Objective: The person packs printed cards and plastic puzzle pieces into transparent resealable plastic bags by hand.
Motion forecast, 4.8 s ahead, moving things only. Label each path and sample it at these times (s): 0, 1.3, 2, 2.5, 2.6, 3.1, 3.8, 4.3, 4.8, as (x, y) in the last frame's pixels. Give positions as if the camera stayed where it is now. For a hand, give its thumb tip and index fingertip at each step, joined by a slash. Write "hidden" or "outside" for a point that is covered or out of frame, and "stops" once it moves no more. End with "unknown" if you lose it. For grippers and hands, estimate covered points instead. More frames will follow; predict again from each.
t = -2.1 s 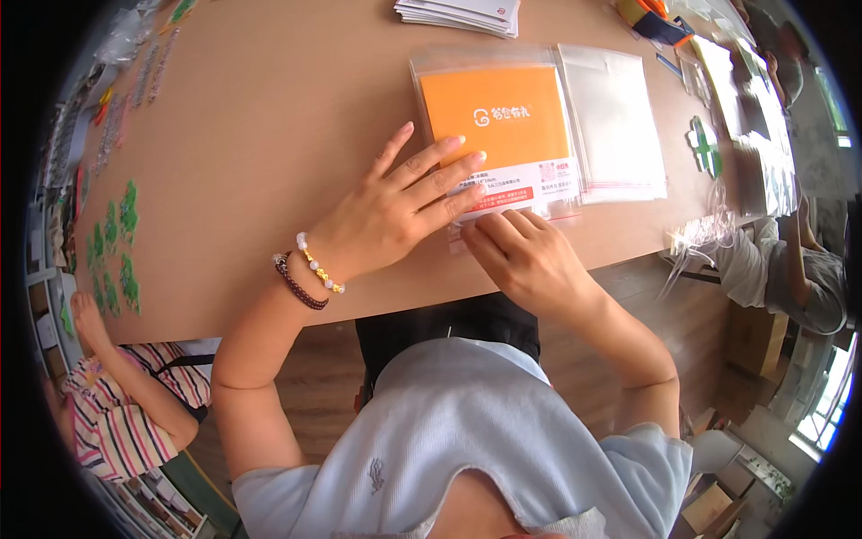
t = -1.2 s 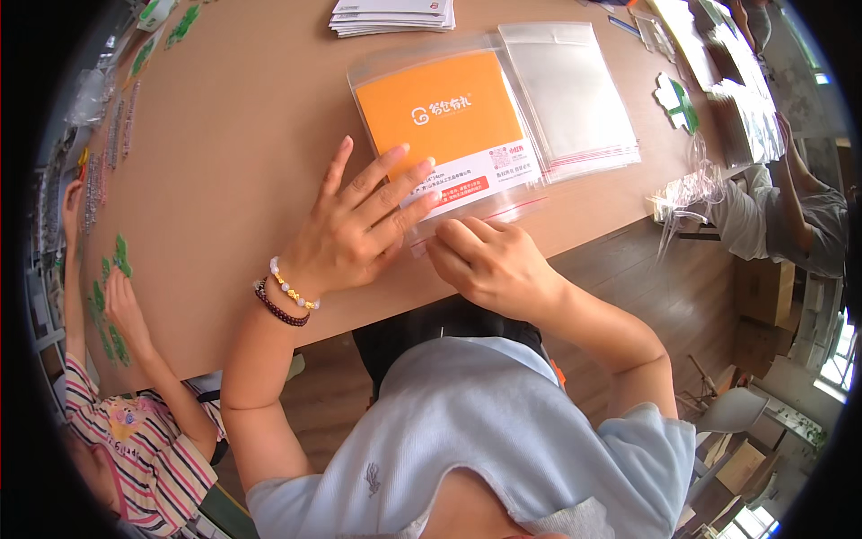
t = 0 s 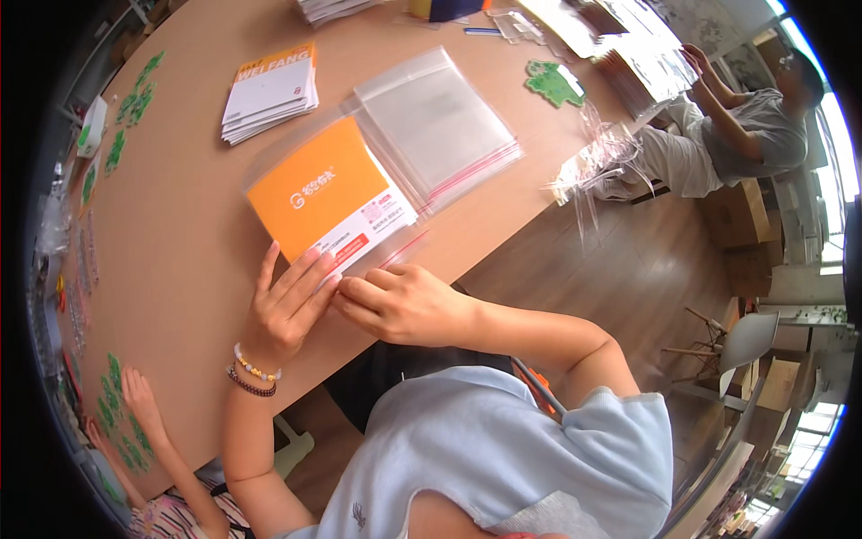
thin peel-off adhesive liner strip: (393, 256) (519, 191) (593, 169) hidden hidden hidden hidden hidden hidden
left hand: (326, 298)/(329, 279) (314, 293)/(322, 279) (320, 295)/(324, 283) (316, 276)/(324, 254) (314, 279)/(320, 257) (307, 284)/(314, 268) (314, 289)/(305, 287) (302, 286)/(291, 291) (303, 276)/(293, 289)
right hand: (368, 313)/(353, 295) (558, 173)/(551, 174) (599, 166)/(602, 156) (426, 267)/(392, 234) (397, 263)/(366, 233) (410, 237)/(400, 229) (413, 238)/(418, 222) (407, 229)/(419, 222) (407, 224)/(421, 221)

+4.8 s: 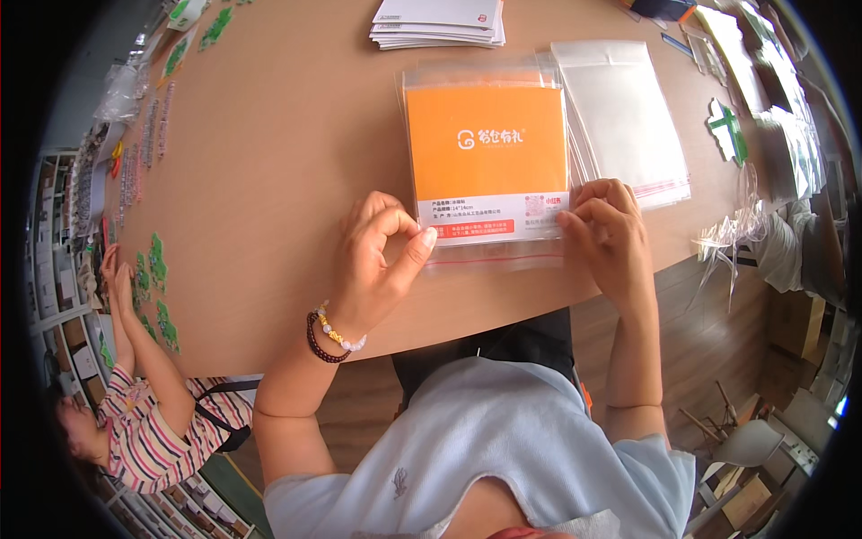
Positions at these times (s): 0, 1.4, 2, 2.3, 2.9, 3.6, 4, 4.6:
orange card in clear plastic bag: (489, 159) (474, 149) (708, 99) (747, 104) (719, 92) (675, 127) (693, 120) (690, 117)
orange card in clear plastic bag: hidden hidden (486, 163) (486, 163) (486, 163) (486, 163) (464, 164) (436, 166)
left hand: (431, 235)/(411, 243) (430, 221)/(404, 245) (478, 239)/(482, 174) (460, 242)/(465, 175) (574, 243)/(601, 162) (596, 223)/(610, 168) (502, 159)/(512, 95) (448, 178)/(442, 119)
right hand: (562, 221)/(576, 223) (523, 200)/(521, 166) (747, 161)/(747, 150) (769, 155)/(770, 143) (739, 167)/(744, 148) (688, 188)/(685, 164) (704, 177)/(697, 146) (508, 253)/(491, 231)

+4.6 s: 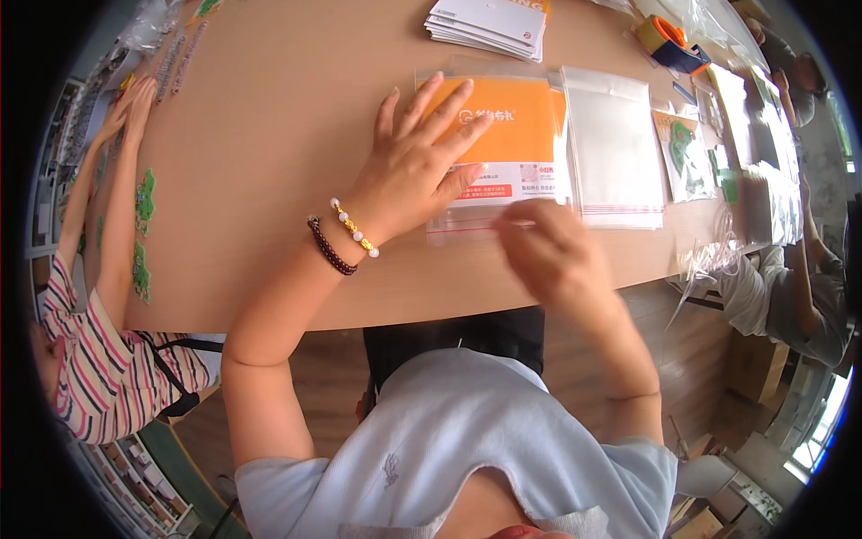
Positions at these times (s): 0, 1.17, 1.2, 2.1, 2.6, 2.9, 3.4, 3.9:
orange card in clear plastic bag: (496, 140) (527, 141) (533, 139) (514, 138) (498, 138) (493, 131) (485, 129) (486, 144)
left hand: (476, 164)/(482, 110) (462, 161)/(479, 115) (460, 163)/(476, 116) (418, 221)/(455, 199) (420, 224)/(442, 206) (422, 231)/(439, 200) (403, 215)/(424, 197) (410, 241)/(412, 221)
right hand: (522, 240)/(513, 215) (465, 244)/(465, 232) (489, 244)/(489, 234) (725, 267)/(733, 252) (524, 239)/(520, 206) (518, 245)/(512, 219) (540, 236)/(533, 215) (549, 243)/(559, 224)

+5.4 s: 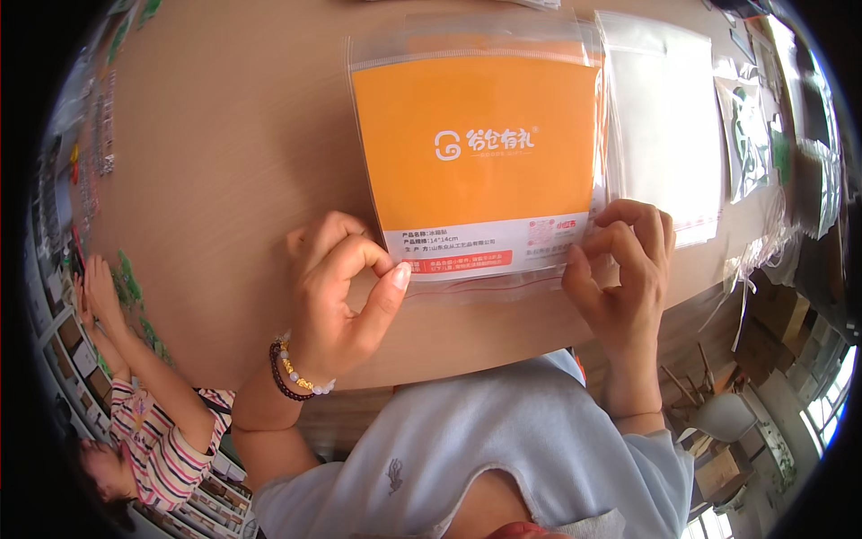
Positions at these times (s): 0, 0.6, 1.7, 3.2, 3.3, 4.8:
orange card in clear plastic bag: (481, 162) (473, 152) (479, 139) (746, 136) stops
orange card in clear plastic bag: hidden hidden hidden (486, 144) (485, 144) (468, 147)
left hand: (398, 270)/(380, 277) (403, 258)/(379, 272) (412, 216)/(391, 239) (442, 295)/(417, 266) (441, 295)/(418, 266) (410, 285)/(423, 280)
right hand: (579, 255)/(592, 256) (533, 296)/(513, 275) (563, 210)/(599, 162) (473, 311)/(458, 295) (467, 310)/(453, 293) (746, 251)/(749, 241)

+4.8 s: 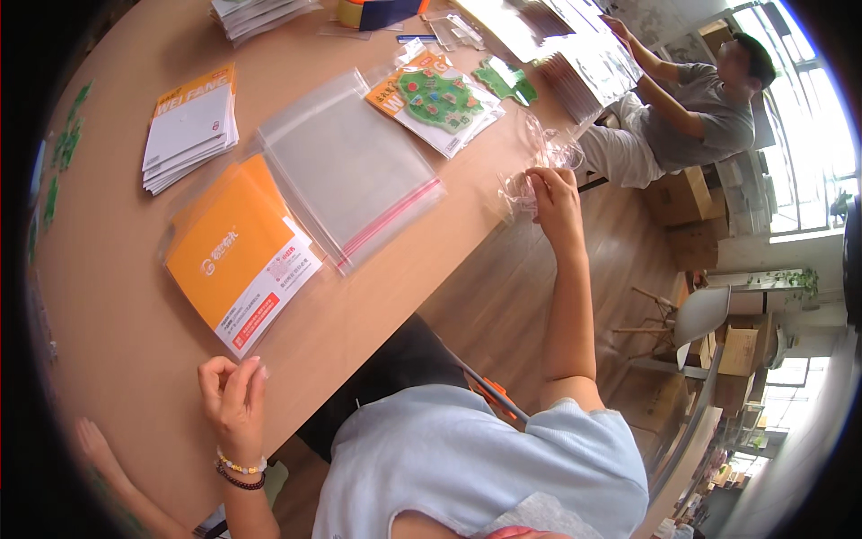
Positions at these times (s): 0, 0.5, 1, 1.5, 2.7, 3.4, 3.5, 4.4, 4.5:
orange card in clear plastic bag: (240, 261) (242, 258) (247, 259) (254, 267) (260, 271) (255, 271) (255, 271) (265, 269) (261, 267)
left hand: (257, 372)/(252, 359) (266, 364)/(263, 358) (248, 359)/(242, 341) (262, 375)/(255, 362) (258, 363)/(250, 369) (251, 360)/(243, 366) (251, 359)/(243, 366) (250, 348)/(245, 359) (251, 345)/(245, 356)
right hand: (533, 181)/(533, 172) (343, 333)/(308, 313) (332, 298)/(308, 289) (348, 301)/(331, 291) (350, 283)/(355, 268) (341, 279)/(350, 267) (340, 279)/(351, 267) (358, 320)/(340, 279) (348, 330)/(331, 287)

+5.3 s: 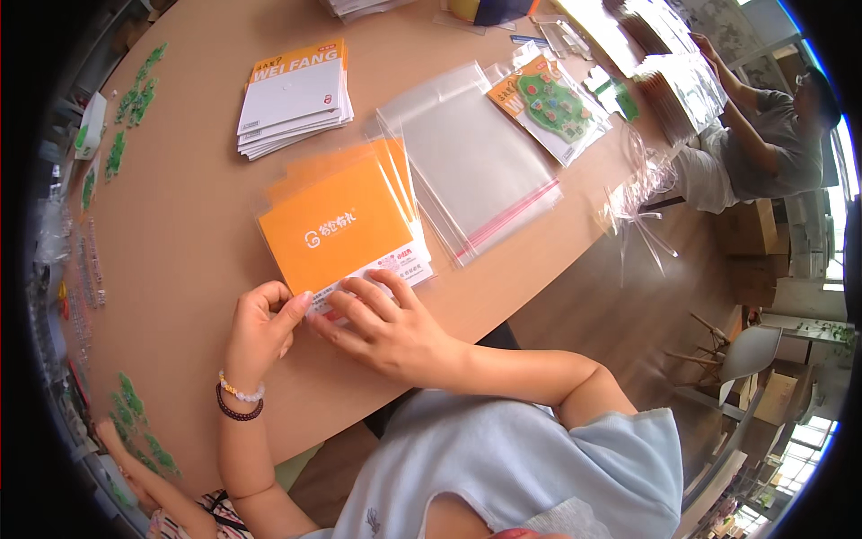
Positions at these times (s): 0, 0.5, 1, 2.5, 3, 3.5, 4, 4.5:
orange card in clear plastic bag: (341, 240) (462, 123) (523, 118) (529, 123) stops
orange card in clear plastic bag: hidden (349, 224) (346, 220) (333, 233) (353, 221) (355, 229) (366, 238) (364, 242)
left hand: (304, 292)/(298, 310) (283, 278)/(320, 268) (301, 313)/(326, 281) (334, 335)/(340, 321) (351, 325)/(340, 299) (340, 327)/(344, 308) (344, 337)/(349, 323) (342, 341)/(330, 337)
right hand: (353, 341)/(323, 312) (545, 133)/(543, 113) (524, 150)/(529, 113) (647, 192)/(644, 177) (418, 287)/(388, 270) (444, 280)/(419, 267) (467, 283)/(452, 268) (456, 276)/(459, 261)

